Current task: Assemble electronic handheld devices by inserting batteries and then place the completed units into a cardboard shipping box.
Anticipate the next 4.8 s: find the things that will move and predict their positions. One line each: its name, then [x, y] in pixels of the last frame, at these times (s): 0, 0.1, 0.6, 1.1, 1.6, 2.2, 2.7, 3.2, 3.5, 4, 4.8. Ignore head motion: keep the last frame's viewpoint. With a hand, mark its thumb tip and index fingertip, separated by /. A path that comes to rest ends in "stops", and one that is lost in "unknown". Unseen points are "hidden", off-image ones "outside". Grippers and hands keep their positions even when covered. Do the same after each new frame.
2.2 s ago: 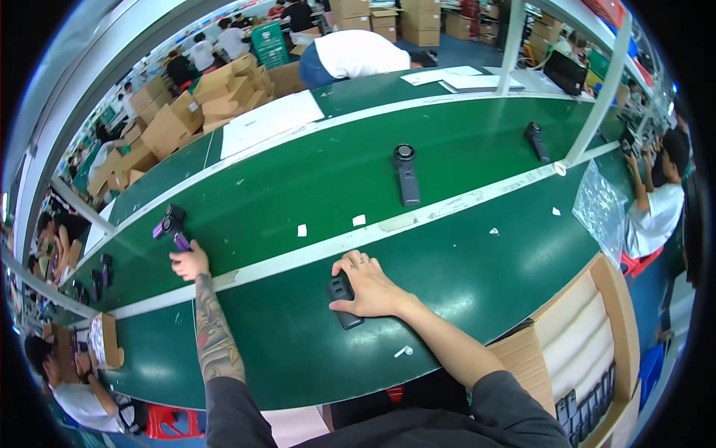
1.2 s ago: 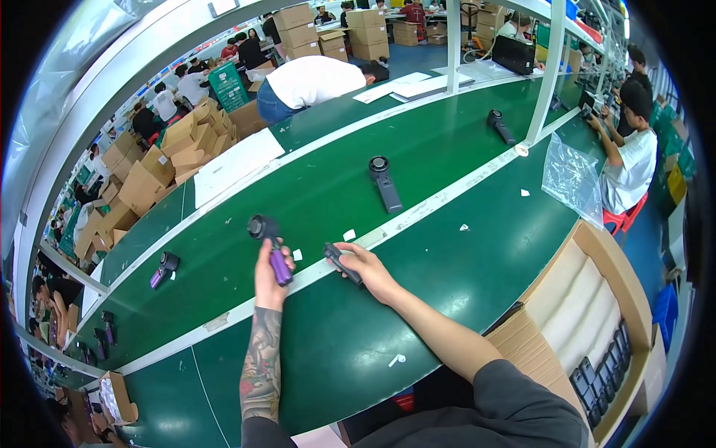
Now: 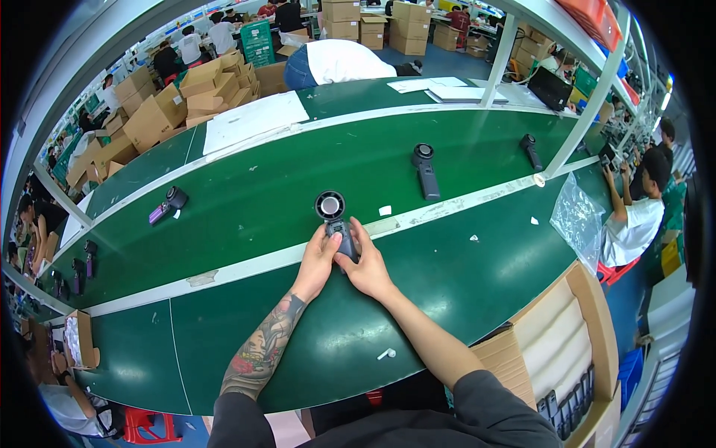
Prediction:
dark handheld fan: [336, 222] [335, 223] [342, 226] [457, 164] stops
dark plastic handle cover: [343, 241] [347, 240] [348, 246] [458, 175] stops
dark plastic handle cover: hidden hidden hidden hidden hidden [551, 396] [537, 406] [528, 413] [527, 414] [552, 357] [401, 198]
dark plastic handle cover: hidden hidden hidden hidden hidden hidden hidden hidden hidden [550, 360] [464, 307]
dark plastic handle cover: hidden hidden hidden hidden hidden hidden hidden hidden hidden [553, 360] [469, 300]
left hand: [341, 240]/[340, 222] [345, 241]/[341, 222] [339, 235]/[338, 228] [307, 222]/[318, 223] [297, 222]/[305, 220] [289, 217]/[297, 215] [288, 214]/[295, 211] [286, 211]/[294, 209] [286, 210]/[294, 207] [294, 217]/[301, 215] [305, 226]/[313, 225]
right hand: [342, 255]/[345, 225] [344, 256]/[346, 228] [347, 252]/[344, 236] [387, 218]/[382, 215] [547, 300]/[542, 292] [549, 407]/[554, 397] [536, 415]/[541, 407] [526, 425]/[531, 413] [524, 426]/[527, 416] [548, 359]/[547, 342] [400, 216]/[412, 193]

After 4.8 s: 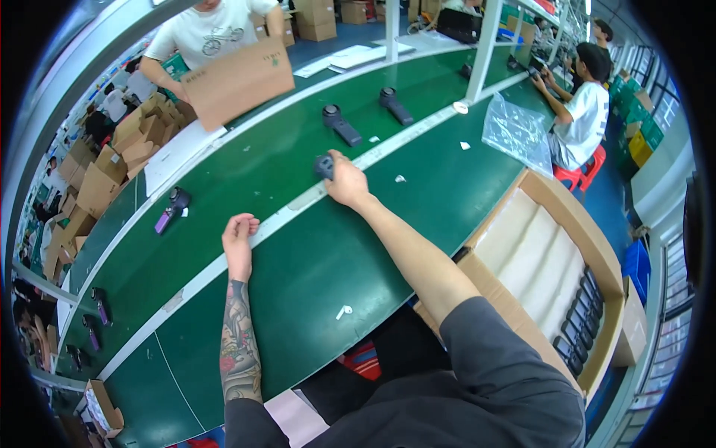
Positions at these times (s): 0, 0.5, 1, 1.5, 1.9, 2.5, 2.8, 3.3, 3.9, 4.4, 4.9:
dark handheld fan: [172, 209] [172, 209] [172, 209] [186, 192] [209, 190] [240, 183] [237, 175] [232, 175] [234, 176] [229, 183] [198, 190]
dark plastic handle cover: [326, 166] [317, 199] [324, 172] [347, 147] [347, 151] [246, 164] [232, 171] [226, 178] [237, 179] [231, 191] [198, 197]
dark plastic handle cover: [411, 241] [330, 223] [329, 230] [329, 230] [329, 230] hidden hidden hidden hidden hidden hidden
dark plastic handle cover: [411, 232] [334, 211] [348, 214] stops
left hand: [246, 220]/[253, 217] [244, 221]/[252, 218] [215, 224]/[203, 216] [190, 208]/[179, 201] [224, 201]/[223, 207] [255, 204]/[263, 197] [265, 203]/[269, 192] [277, 205]/[272, 190] [289, 208]/[272, 194] [273, 207]/[278, 197] [242, 207]/[225, 203]
right hand: [330, 181]/[335, 157] [341, 210]/[344, 186] [347, 188]/[351, 167] [356, 160]/[363, 153] [362, 153]/[362, 150] [287, 217]/[284, 196] [285, 216]/[279, 194] [283, 220]/[280, 191] [293, 223]/[282, 199] [288, 217]/[284, 201] [316, 234]/[304, 218]

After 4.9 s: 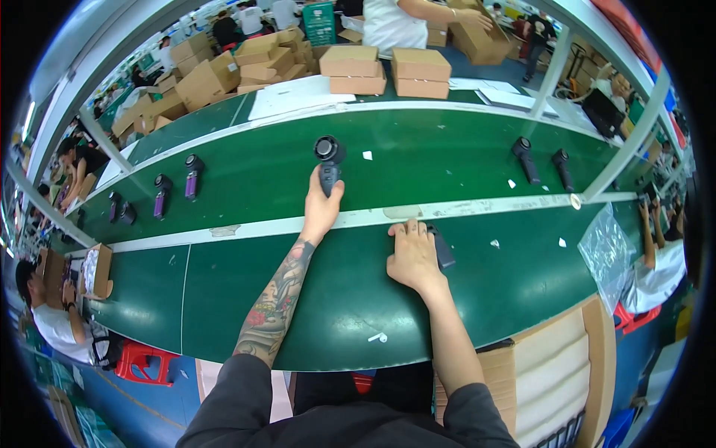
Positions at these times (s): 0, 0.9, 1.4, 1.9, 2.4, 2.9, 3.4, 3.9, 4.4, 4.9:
dark handheld fan: [329, 167] [434, 163] stops
dark handheld fan: [192, 176] [196, 172] [261, 149] [340, 191] [355, 203] [360, 204] [357, 202] [362, 203] [313, 172] [370, 167]
dark handheld fan: [161, 195] [161, 195] [161, 195] [161, 195] [161, 195] [161, 195] [161, 195] [161, 195] [161, 195] [197, 186]
dark plastic handle cover: [330, 180] [435, 176] stops
dark plastic handle cover: hidden [354, 239] [371, 229] [373, 217] [369, 218] [362, 224] [366, 218] [365, 222] [318, 189] [369, 180]
dark plastic handle cover: [442, 248] [442, 248] [442, 248] [442, 248] [442, 248] [442, 248] [442, 248] [442, 248] [412, 243] [340, 236]
left hand: [342, 184]/[326, 170] [201, 188]/[188, 186] [257, 167]/[264, 161] [338, 191]/[346, 193] [350, 204]/[360, 198] [363, 217]/[371, 205] [374, 229]/[369, 203] [355, 209]/[363, 202] [318, 179]/[311, 168] [213, 185]/[197, 182]
right hand: [398, 249]/[395, 229] [357, 249]/[354, 231] [369, 239]/[365, 218] [372, 230]/[375, 208] [370, 230]/[377, 205] [361, 234]/[374, 205] [367, 239]/[370, 206] [368, 229]/[361, 223] [405, 237]/[406, 219] [347, 244]/[344, 229]

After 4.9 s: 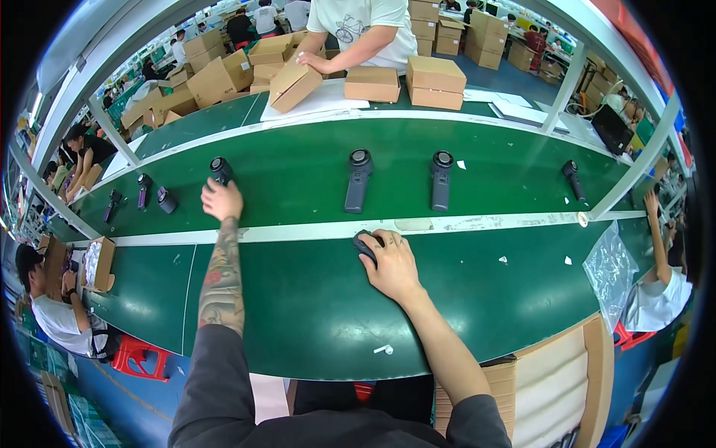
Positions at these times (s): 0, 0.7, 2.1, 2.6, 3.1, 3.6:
dark handheld fan: [222, 183] [345, 208] [361, 227] [328, 230] [273, 215] [248, 210]
dark plastic handle cover: [366, 245] [395, 239] [379, 236] [376, 242] [363, 238] [361, 233]
left hand: [235, 182]/[218, 178] [334, 190]/[345, 192] [381, 244]/[380, 219] [337, 212]/[350, 211] [357, 239]/[360, 215] [343, 224]/[349, 209]
right hand: [371, 254]/[370, 239] [389, 247]/[390, 226] [376, 256]/[381, 223] [379, 240]/[368, 234] [371, 220]/[356, 227] [368, 219]/[358, 227]

